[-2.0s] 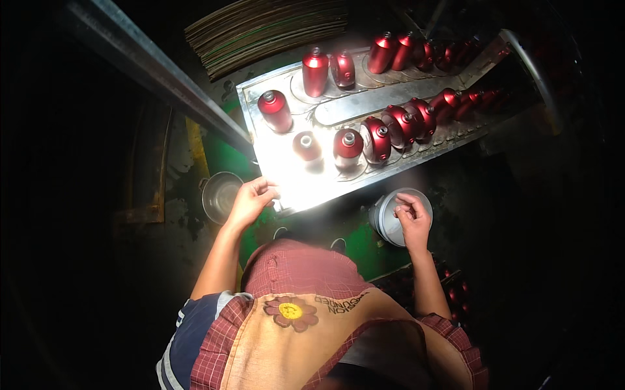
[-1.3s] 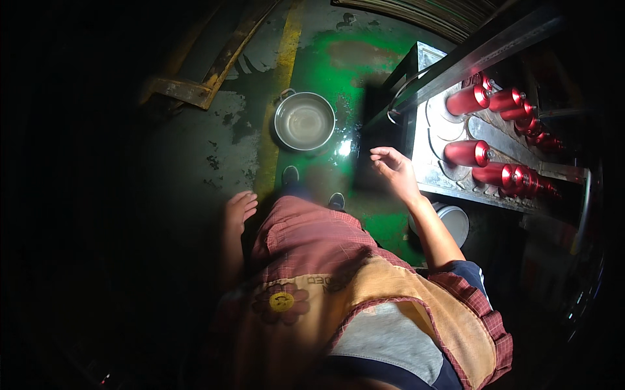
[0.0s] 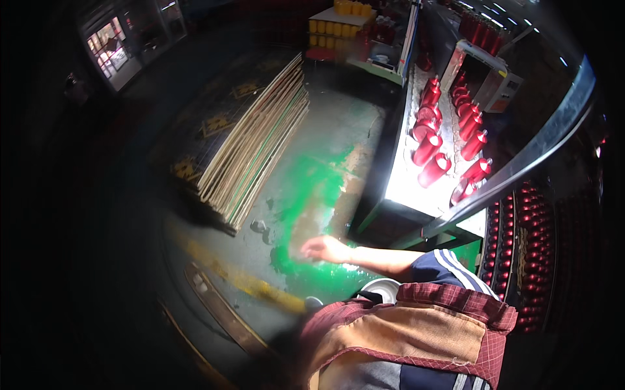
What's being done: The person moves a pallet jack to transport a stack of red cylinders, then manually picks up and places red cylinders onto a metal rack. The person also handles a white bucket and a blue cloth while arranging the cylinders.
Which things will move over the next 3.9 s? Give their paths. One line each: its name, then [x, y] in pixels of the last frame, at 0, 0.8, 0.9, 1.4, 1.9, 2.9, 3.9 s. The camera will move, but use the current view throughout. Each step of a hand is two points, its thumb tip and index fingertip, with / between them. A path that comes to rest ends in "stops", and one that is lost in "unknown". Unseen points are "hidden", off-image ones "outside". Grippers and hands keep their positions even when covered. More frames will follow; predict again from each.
red cylindrical bottle: hidden [368, 48] [368, 48] [368, 48] [368, 48] [365, 37] [402, 31]
red cylindrical bottle: hidden hidden [365, 40] [365, 40] [368, 36] [368, 31] [396, 28]
red cylindrical bottle: hidden hidden hidden [365, 26] [365, 26] [360, 20] [385, 20]
left hand: [245, 338]/[246, 336] [268, 74]/[270, 77] [285, 65]/[286, 68] [314, 41]/[315, 42] [373, 29]/[375, 28] [369, 23]/[370, 23] [398, 20]/[399, 21]
right hand: [307, 253]/[302, 251] [354, 80]/[353, 79] [358, 61]/[358, 60] [372, 40]/[375, 36] [366, 37]/[370, 37] [365, 28]/[367, 28] [403, 23]/[405, 24]

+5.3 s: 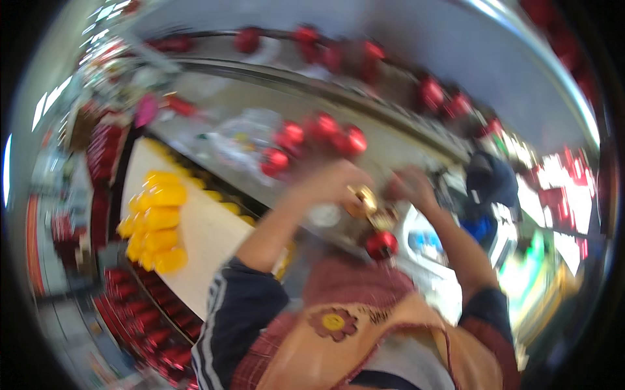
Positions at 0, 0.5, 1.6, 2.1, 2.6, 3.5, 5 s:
red cylindrical bottle: [381, 246] [385, 238] [258, 156] [280, 164] hidden hidden hidden
red cylindrical bottle: [398, 187] [374, 149] [367, 152] [367, 152] hidden hidden hidden
left hand: [356, 204]/[370, 187] [386, 249]/[394, 233] [266, 173]/[263, 166] [262, 177]/[256, 172] [489, 237]/[478, 222] [477, 222]/[474, 204] [557, 260]/[557, 260]
right hand: [393, 185]/[393, 174] [369, 157]/[372, 136] [486, 269]/[490, 258] [486, 297]/[488, 293] [503, 296]/[503, 291] [518, 346]/[518, 345] [568, 300]/[568, 297]

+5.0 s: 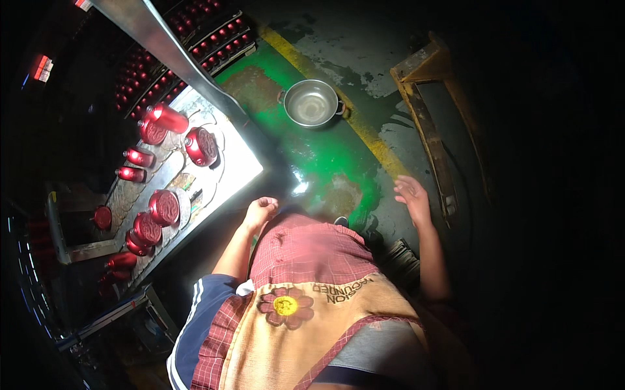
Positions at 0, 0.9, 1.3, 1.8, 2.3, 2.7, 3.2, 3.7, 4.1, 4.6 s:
flat round red bottle: hidden hidden hidden [207, 7] [207, 7] [207, 7] [208, 6] [166, 40] [133, 110] [121, 127]
flat round red bottle: hidden hidden hidden [216, 1] [216, 1] [216, 1] outside [189, 6] [125, 79] [114, 113]
left hand: [274, 206]/[276, 204] [287, 68]/[288, 71] [291, 73]/[292, 76] [259, 66]/[262, 68] [197, 33]/[197, 36] [200, 13]/[197, 13] [213, 5]/[206, 2] [161, 40]/[154, 51] [127, 111]/[131, 112] [119, 133]/[114, 128]
right hand: [401, 185]/[399, 177] [401, 43]/[399, 40] outside outside outside [221, 3]/[216, 0] [222, 5]/[219, 0] outside/[188, 4] [127, 76]/[125, 83] [113, 112]/[114, 121]

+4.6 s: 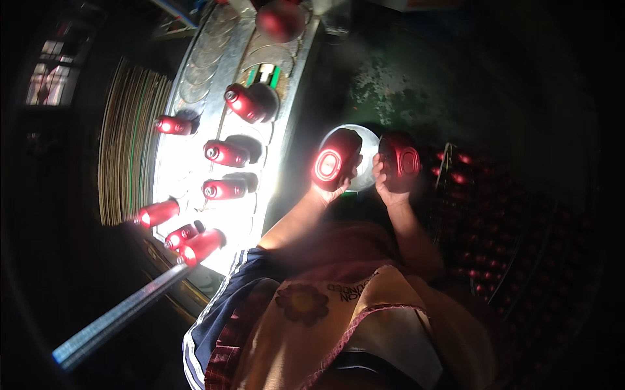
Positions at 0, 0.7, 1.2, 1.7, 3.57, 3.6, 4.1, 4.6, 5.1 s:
flat round red bottle: [336, 160] [185, 99] [179, 107] [181, 116] hidden hidden hidden hidden hidden
flat round red bottle: [398, 162] [235, 20] [187, 75] [187, 84] hidden hidden hidden hidden hidden
flat round red bottle: hidden hidden hidden hidden [440, 194] [441, 196] [431, 195] [363, 171] [337, 150]
flat round red bottle: hidden hidden hidden hidden [435, 211] [436, 211] [429, 224] [431, 194] [385, 146]
left hand: [324, 151]/[351, 148] [180, 100]/[168, 92] [190, 110]/[179, 100] [193, 121]/[179, 110] [434, 201]/[439, 190] [439, 202]/[442, 188] [424, 204]/[440, 200] [351, 157]/[366, 153] [325, 141]/[348, 141]
right hand: [411, 160]/[387, 150] [243, 22]/outside [190, 87]/[183, 83] [200, 99]/[183, 94] [422, 206]/[435, 206] [425, 204]/[438, 206] [425, 231]/[442, 226] [447, 197]/[443, 180] [396, 143]/[372, 136]

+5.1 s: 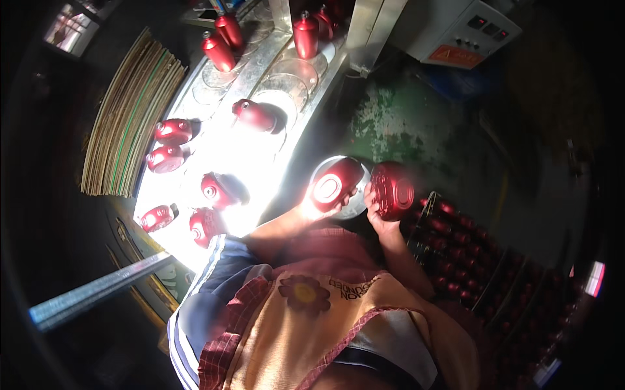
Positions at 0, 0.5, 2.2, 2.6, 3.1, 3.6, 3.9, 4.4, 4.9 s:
flat round red bottle: [337, 183] [332, 163] [300, 43] hidden hidden hidden hidden hidden hidden
flat round red bottle: [392, 190] [383, 162] [322, 29] hidden hidden hidden hidden hidden hidden
flat round red bottle: [439, 219] [439, 219] [439, 219] [439, 219] [448, 165] [422, 144] [384, 122] [359, 95] [355, 89]
flat round red bottle: [432, 233] [432, 233] [432, 233] [432, 233] [443, 180] [442, 185] [431, 180] [396, 125] [393, 104]
left hand: [326, 170]/[353, 176] [328, 148]/[352, 154] [309, 41]/[309, 37] [417, 149]/[425, 147] [436, 172]/[447, 171] [413, 150]/[423, 146] [378, 114]/[379, 110] [356, 87]/[376, 93] [349, 85]/[370, 89]
right hand: [404, 189]/[380, 177] [392, 163]/[370, 153] [379, 123]/[383, 112] [422, 201]/[432, 200] [432, 171]/[446, 173] [435, 180]/[446, 177] [438, 183]/[447, 183] [400, 123]/[389, 114] [400, 106]/[386, 95]

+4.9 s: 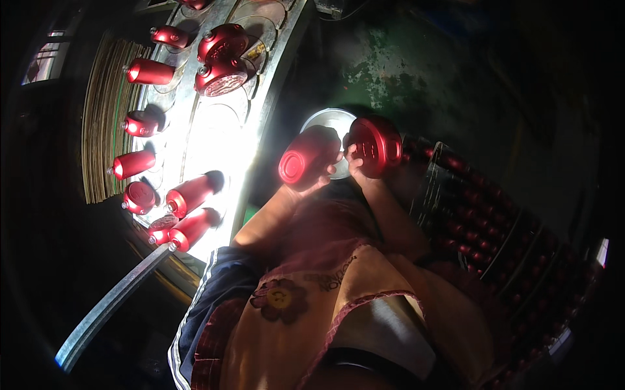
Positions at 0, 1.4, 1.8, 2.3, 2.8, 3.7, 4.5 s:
flat round red bottle: [310, 156] [266, 12] outside outside hidden hidden hidden
flat round red bottle: [374, 146] outside outside outside hidden hidden hidden
left hand: [302, 142]/[334, 143] [276, 18]/[285, 15] outside outside [368, 7]/[371, 6] [458, 192]/[457, 193] [395, 278]/[394, 274]
right hand: [385, 143]/[364, 130] [285, 2]/outside outside [384, 2]/outside [466, 73]/[465, 65] [390, 265]/[395, 267] [278, 341]/[279, 344]

